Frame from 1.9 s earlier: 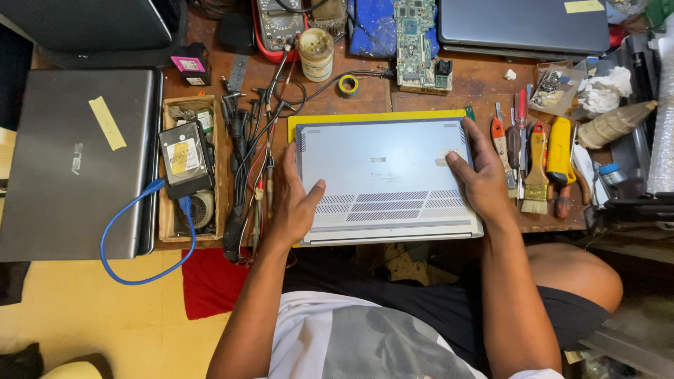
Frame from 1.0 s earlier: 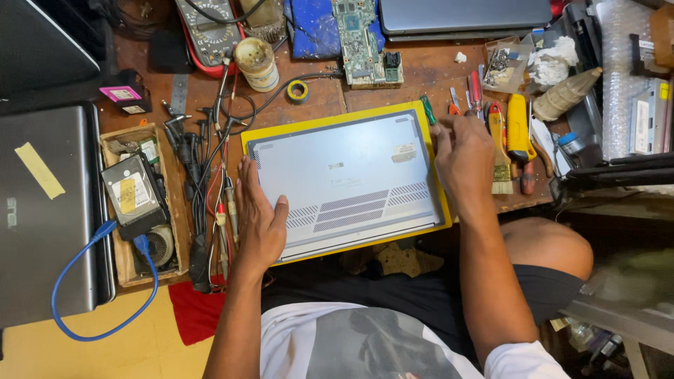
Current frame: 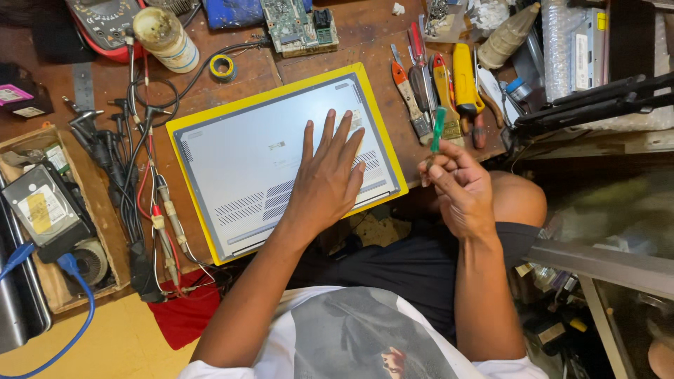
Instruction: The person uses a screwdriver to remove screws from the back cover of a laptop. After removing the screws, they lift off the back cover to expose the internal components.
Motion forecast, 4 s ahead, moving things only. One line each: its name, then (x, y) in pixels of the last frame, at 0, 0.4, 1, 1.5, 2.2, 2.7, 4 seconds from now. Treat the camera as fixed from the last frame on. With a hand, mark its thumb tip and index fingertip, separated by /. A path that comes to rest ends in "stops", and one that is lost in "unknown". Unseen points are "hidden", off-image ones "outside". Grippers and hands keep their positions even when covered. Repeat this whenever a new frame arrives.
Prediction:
small green-handled screwdriver: (437, 137) (432, 160) (430, 166) (425, 171) (412, 186) (409, 181) hidden
right hand: (435, 168)/(439, 143) (413, 181)/(425, 160) (411, 180)/(457, 135) (409, 184)/(448, 140) (402, 192)/(419, 166) (404, 176)/(404, 168) (398, 178)/(399, 167)

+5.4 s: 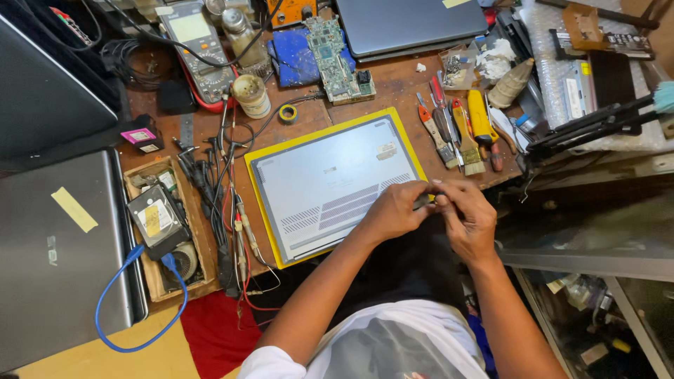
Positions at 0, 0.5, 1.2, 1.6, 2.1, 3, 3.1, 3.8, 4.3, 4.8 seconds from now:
small green-handled screwdriver: (430, 199) (442, 199) (445, 196) (442, 200) (443, 195) (441, 197) (443, 195) (448, 187) (438, 183) (446, 177)
left hand: (438, 208)/(436, 197) (430, 212)/(428, 196) stops
right hand: (440, 192)/(435, 181) (444, 197)/(435, 181) (454, 188)/(442, 176) (441, 198)/(441, 181) (445, 190)/(437, 177) (443, 191)/(442, 174) (447, 190)/(446, 173) (452, 173)/(456, 156) (427, 172)/(434, 158) (442, 157)/(448, 142)

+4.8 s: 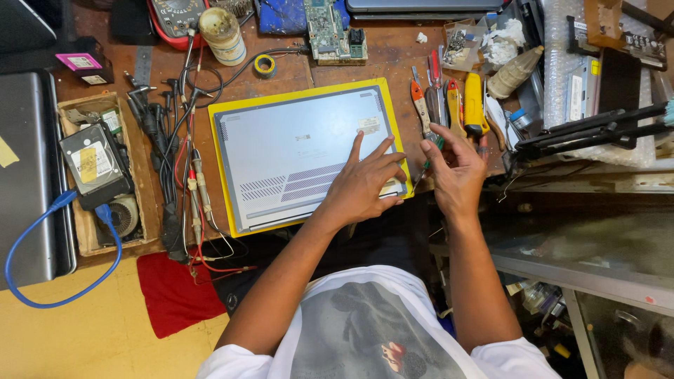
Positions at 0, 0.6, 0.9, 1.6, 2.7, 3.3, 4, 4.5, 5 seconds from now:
small green-handled screwdriver: (428, 163) (431, 158) (448, 138) (416, 118) (413, 113) (416, 118) stops
left hand: (401, 203)/(403, 182) (401, 202)/(404, 187) (402, 202)/(406, 196) (404, 198)/(406, 187) (385, 129)/(392, 122) (383, 129)/(390, 120) (400, 128)/(405, 124) (402, 128)/(406, 125) (379, 102)/(382, 111)
right hand: (427, 140)/(437, 125) (418, 146)/(429, 129) (449, 134)/(462, 113) (418, 113)/(434, 89) (409, 111)/(418, 92) (420, 110)/(425, 93) stops

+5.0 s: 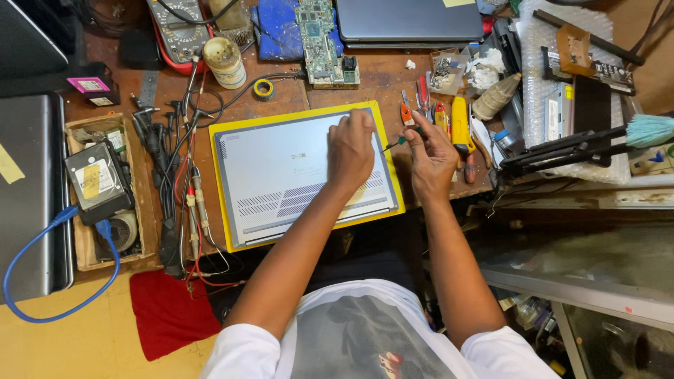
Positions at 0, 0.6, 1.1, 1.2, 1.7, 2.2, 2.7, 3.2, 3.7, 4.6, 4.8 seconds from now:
small green-handled screwdriver: (401, 141) (404, 137) (402, 136) (402, 136) (402, 136) (403, 132) (405, 131) (411, 126) (401, 124) (389, 88) (390, 87)
left hand: (369, 123)/(371, 131) (357, 131)/(342, 113) (358, 131)/(343, 112) (357, 131)/(342, 113) (358, 131)/(343, 112) (358, 131)/(343, 113) (358, 131)/(342, 113) (357, 132)/(343, 114) (371, 143)/(365, 142) (363, 137)/(348, 115) (362, 136)/(348, 116)
right hand: (408, 131)/(415, 113) (410, 130)/(416, 112) (412, 125)/(418, 101) (409, 127)/(412, 107) (404, 129)/(416, 103) (413, 126)/(417, 102) (398, 131)/(415, 104) (419, 120)/(426, 95) (412, 115)/(424, 94) (390, 79)/(396, 58) (391, 79)/(396, 59)

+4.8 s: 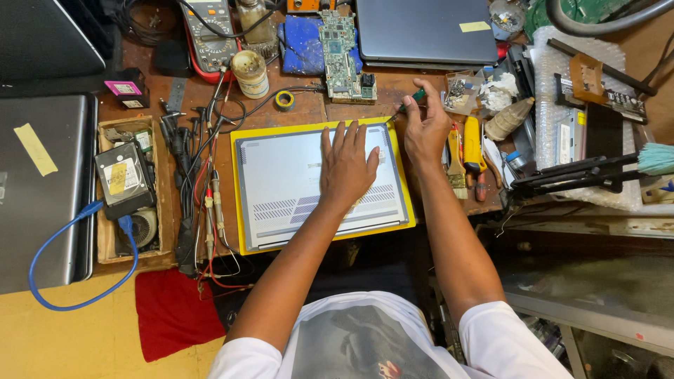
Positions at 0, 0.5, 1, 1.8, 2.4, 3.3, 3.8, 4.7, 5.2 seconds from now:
right hand: (408, 97)/(414, 79) (398, 95)/(406, 81) (407, 85)/(403, 79) (407, 87)/(409, 69) (414, 87)/(410, 71) (405, 88)/(408, 66) (400, 90)/(404, 72) (405, 88)/(408, 68) (420, 93)/(430, 72)

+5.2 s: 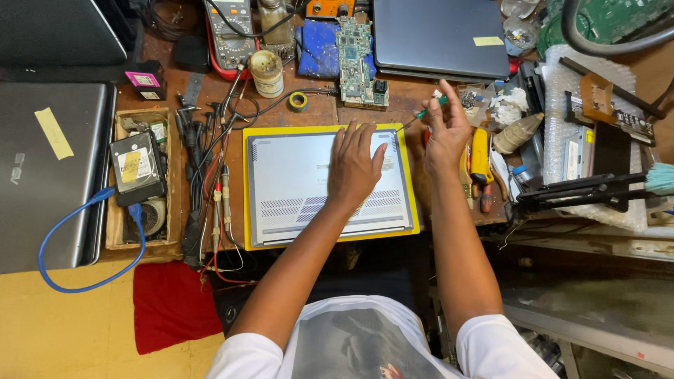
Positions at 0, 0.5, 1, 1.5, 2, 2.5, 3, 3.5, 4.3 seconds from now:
small green-handled screwdriver: (423, 114) (403, 124) (388, 105) (392, 99) (384, 98) (367, 90) (364, 90) (369, 91) (363, 96)
left hand: (384, 147)/(373, 127) (375, 137)/(373, 134) (323, 144)/(315, 129) stops
right hand: (433, 101)/(444, 81) (415, 110)/(425, 95) (388, 102)/(411, 75) (390, 101)/(411, 73) (382, 101)/(399, 68) (353, 100)/(355, 75) (358, 94)/(355, 72) (357, 99)/(363, 76) (347, 92)/(352, 83)

